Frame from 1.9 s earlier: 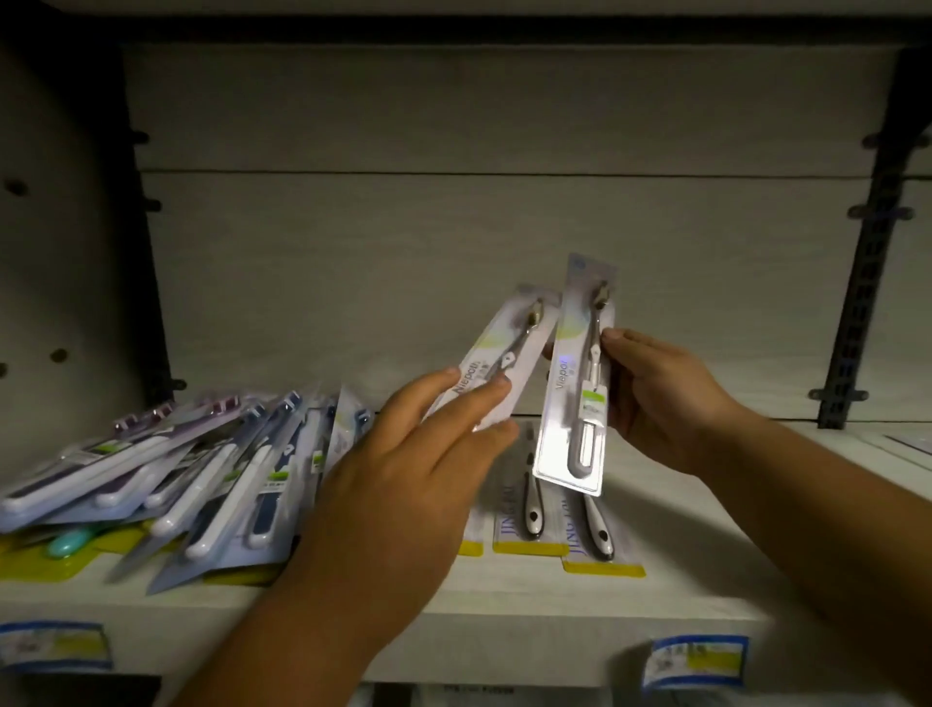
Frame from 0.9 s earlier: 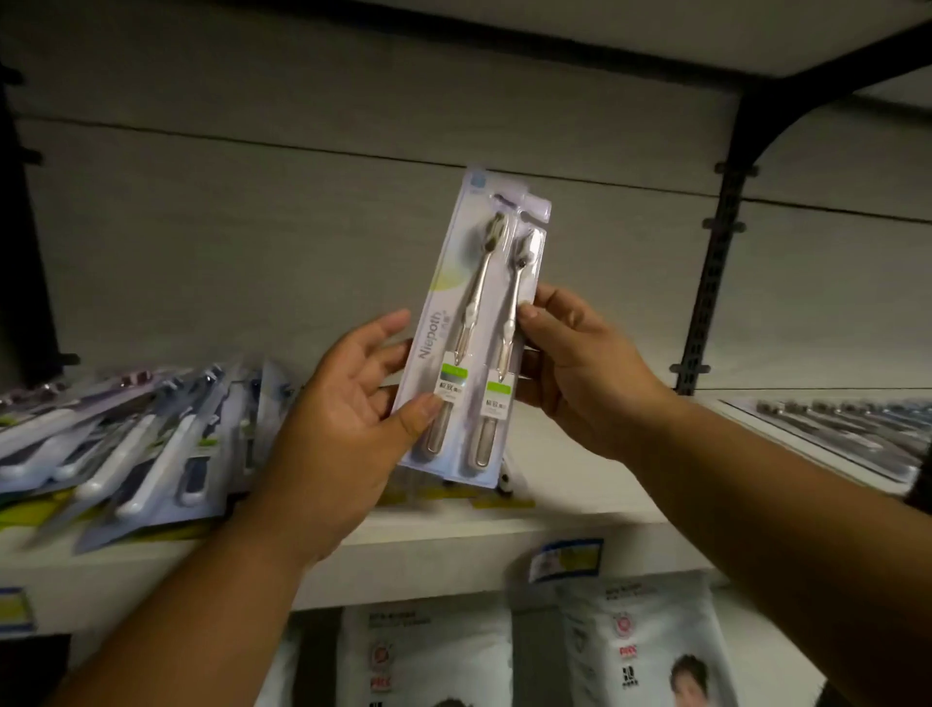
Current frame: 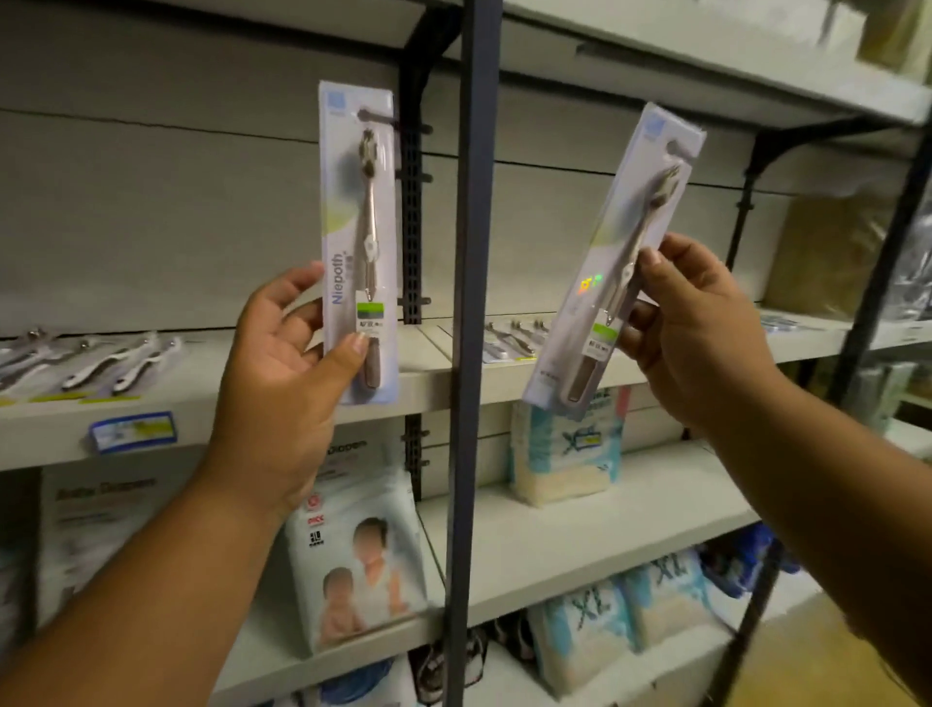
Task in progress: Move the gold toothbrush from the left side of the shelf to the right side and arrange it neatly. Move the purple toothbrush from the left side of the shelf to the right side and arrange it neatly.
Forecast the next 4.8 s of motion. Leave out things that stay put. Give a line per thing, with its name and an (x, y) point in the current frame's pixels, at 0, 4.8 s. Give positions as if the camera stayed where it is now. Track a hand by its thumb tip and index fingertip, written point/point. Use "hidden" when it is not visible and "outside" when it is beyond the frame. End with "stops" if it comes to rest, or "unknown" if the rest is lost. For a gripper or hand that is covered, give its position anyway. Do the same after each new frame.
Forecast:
right hand: (643, 251)/(628, 244) outside

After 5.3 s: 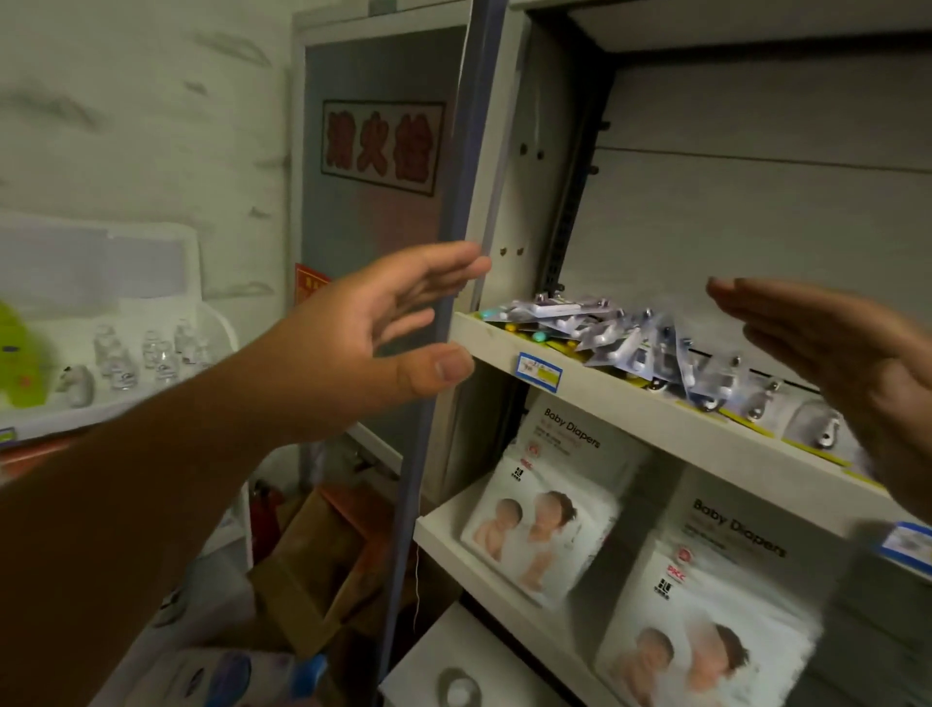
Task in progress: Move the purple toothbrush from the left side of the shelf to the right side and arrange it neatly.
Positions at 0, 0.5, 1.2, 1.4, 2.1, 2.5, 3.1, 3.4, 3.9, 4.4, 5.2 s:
purple toothbrush pack: hidden (600, 296) (574, 307) (570, 306) (586, 245) (672, 297) (895, 433) outside outside outside outside
purple toothbrush pack: hidden hidden hidden hidden (579, 270) (658, 305) (849, 389) outside outside outside outside
left hand: (486, 353)/(474, 250) (606, 307)/(593, 251) (578, 340)/(560, 301) (570, 324)/(558, 306) (566, 283)/(565, 254) unknown
right hand: (809, 350)/(731, 303) (762, 293)/(714, 265) (781, 295)/(744, 301) (791, 296)/(753, 302) (777, 289)/(749, 311) unknown

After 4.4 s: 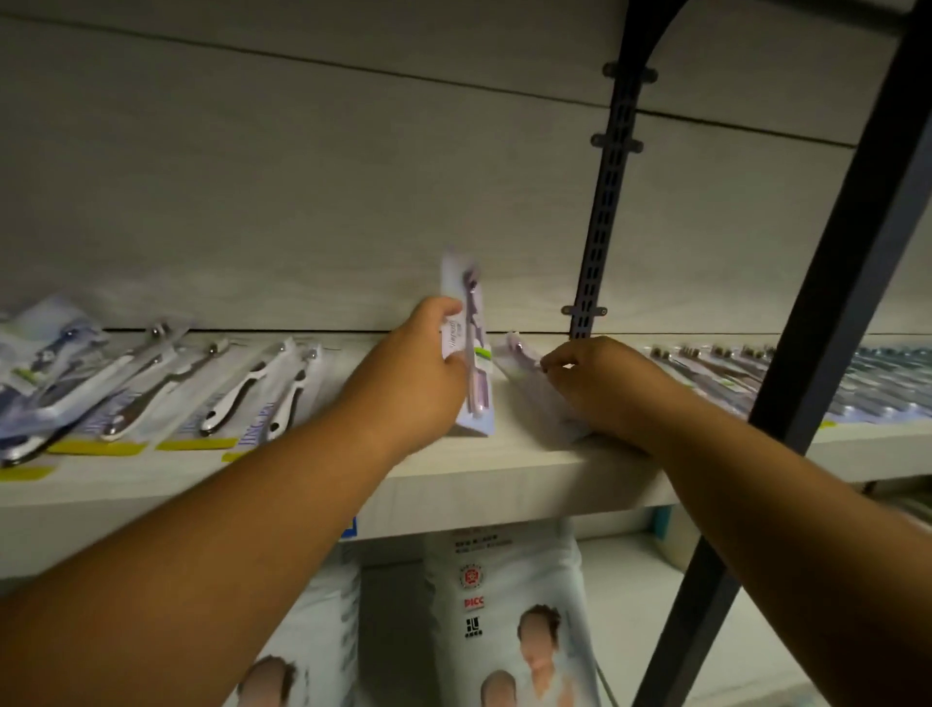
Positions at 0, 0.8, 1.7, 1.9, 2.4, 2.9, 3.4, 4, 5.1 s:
purple toothbrush pack: (542, 382) (578, 384) (604, 373) (605, 373) hidden hidden hidden hidden hidden
purple toothbrush pack: (469, 350) (493, 394) (551, 385) (556, 391) hidden hidden hidden hidden hidden
left hand: (460, 344)/(465, 304) (500, 405)/(494, 380) (580, 421)/(556, 378) (590, 414)/(558, 353) outside unknown
right hand: (555, 363)/(536, 370) (590, 408)/(567, 407) (582, 414)/(584, 420) (579, 410)/(573, 367) (354, 339)/(311, 256) outside outside outside outside

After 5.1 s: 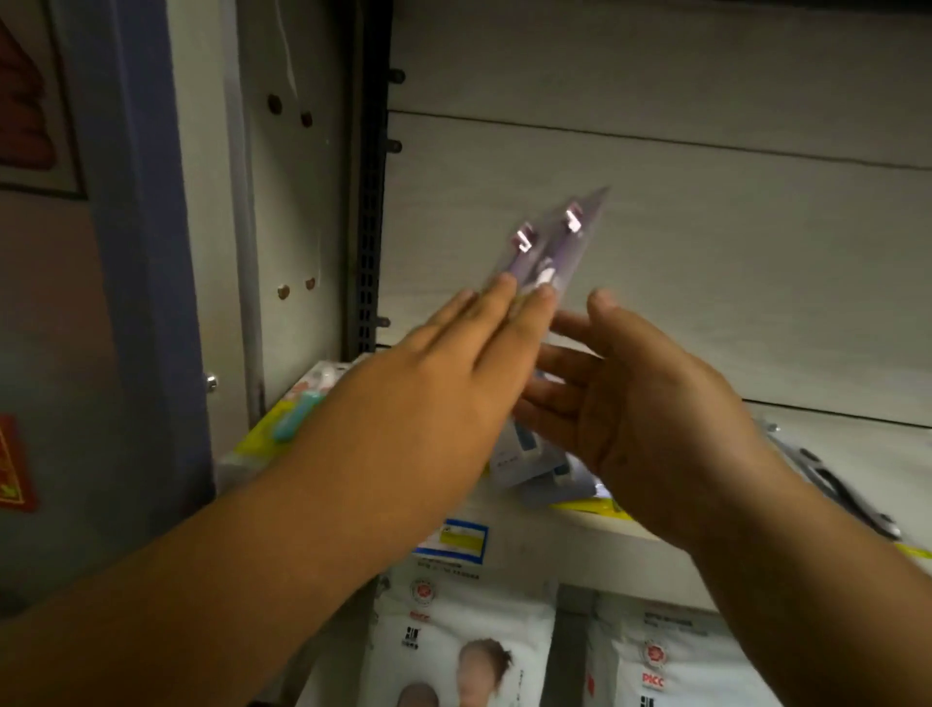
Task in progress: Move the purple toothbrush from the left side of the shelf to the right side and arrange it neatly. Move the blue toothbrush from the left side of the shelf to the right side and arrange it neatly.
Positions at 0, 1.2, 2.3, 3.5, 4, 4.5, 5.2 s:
purple toothbrush pack: (556, 270) outside outside outside outside outside hidden
purple toothbrush pack: (511, 270) (881, 404) outside outside outside outside hidden
left hand: (478, 407)/(530, 285) (930, 386)/outside outside outside outside outside (929, 301)/(783, 300)
right hand: (584, 303)/(522, 312) outside outside outside outside outside outside

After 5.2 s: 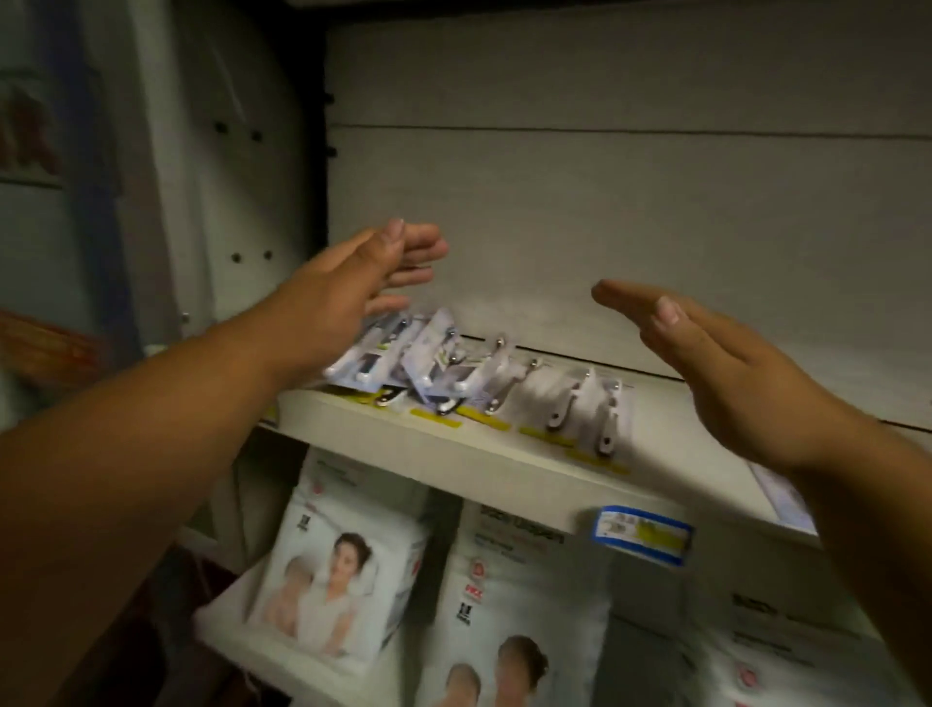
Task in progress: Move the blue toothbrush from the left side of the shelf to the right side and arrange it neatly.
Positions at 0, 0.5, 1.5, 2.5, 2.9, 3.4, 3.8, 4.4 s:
blue toothbrush pack: hidden (256, 327) (261, 316) (333, 272) (597, 297) (749, 341) (696, 398) (742, 418)
blue toothbrush pack: hidden (285, 320) (285, 320) (285, 320) (325, 332) (506, 325) (687, 317) (692, 409)
left hand: (402, 209)/(439, 232) (139, 225)/(212, 238) (311, 370)/(337, 298) (318, 355)/(318, 258) (347, 379)/(373, 306) unknown
right hand: (666, 305)/(601, 281) (295, 260)/(317, 263) (292, 364)/(334, 323) (387, 294)/(382, 300) (634, 311)/(649, 324) (767, 365)/(767, 370) (680, 438)/(667, 399) (711, 448)/(723, 474)

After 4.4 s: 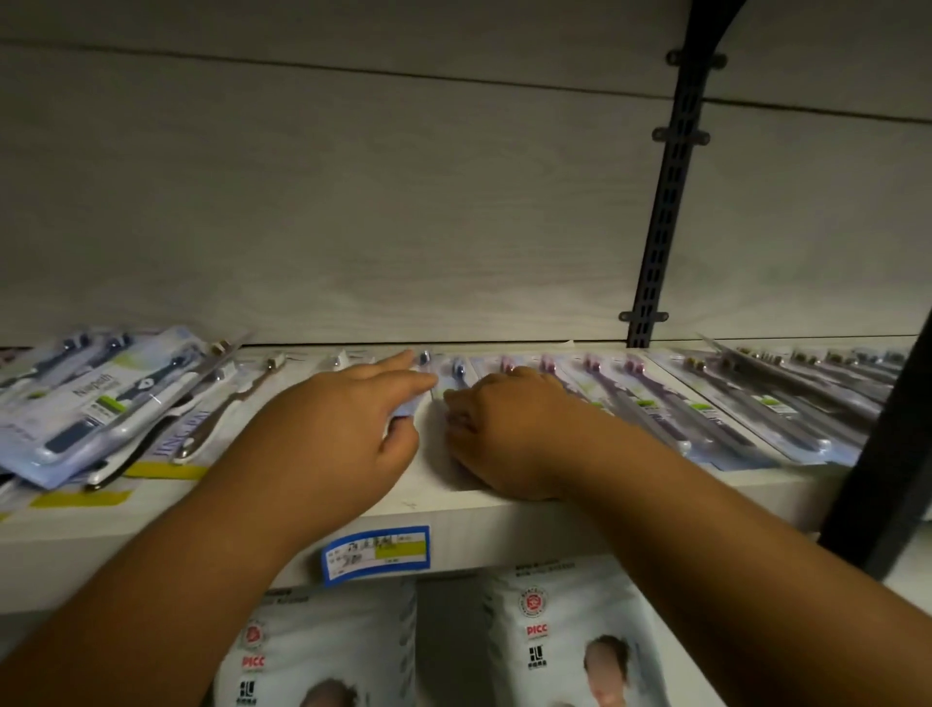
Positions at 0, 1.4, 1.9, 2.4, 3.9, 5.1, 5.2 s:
blue toothbrush pack: (460, 388) (515, 392) (578, 392) (626, 385) hidden hidden hidden
blue toothbrush pack: (414, 391) (469, 399) (537, 395) (586, 389) hidden hidden hidden
left hand: (411, 407)/(444, 354) (495, 441)/(507, 417) (560, 437)/(563, 424) (620, 435)/(614, 413) outside outside outside
right hand: (448, 421)/(470, 438) (518, 412)/(512, 382) (573, 409)/(566, 382) (613, 404)/(600, 381) outside (2, 395)/(51, 379) (5, 394)/(48, 382)

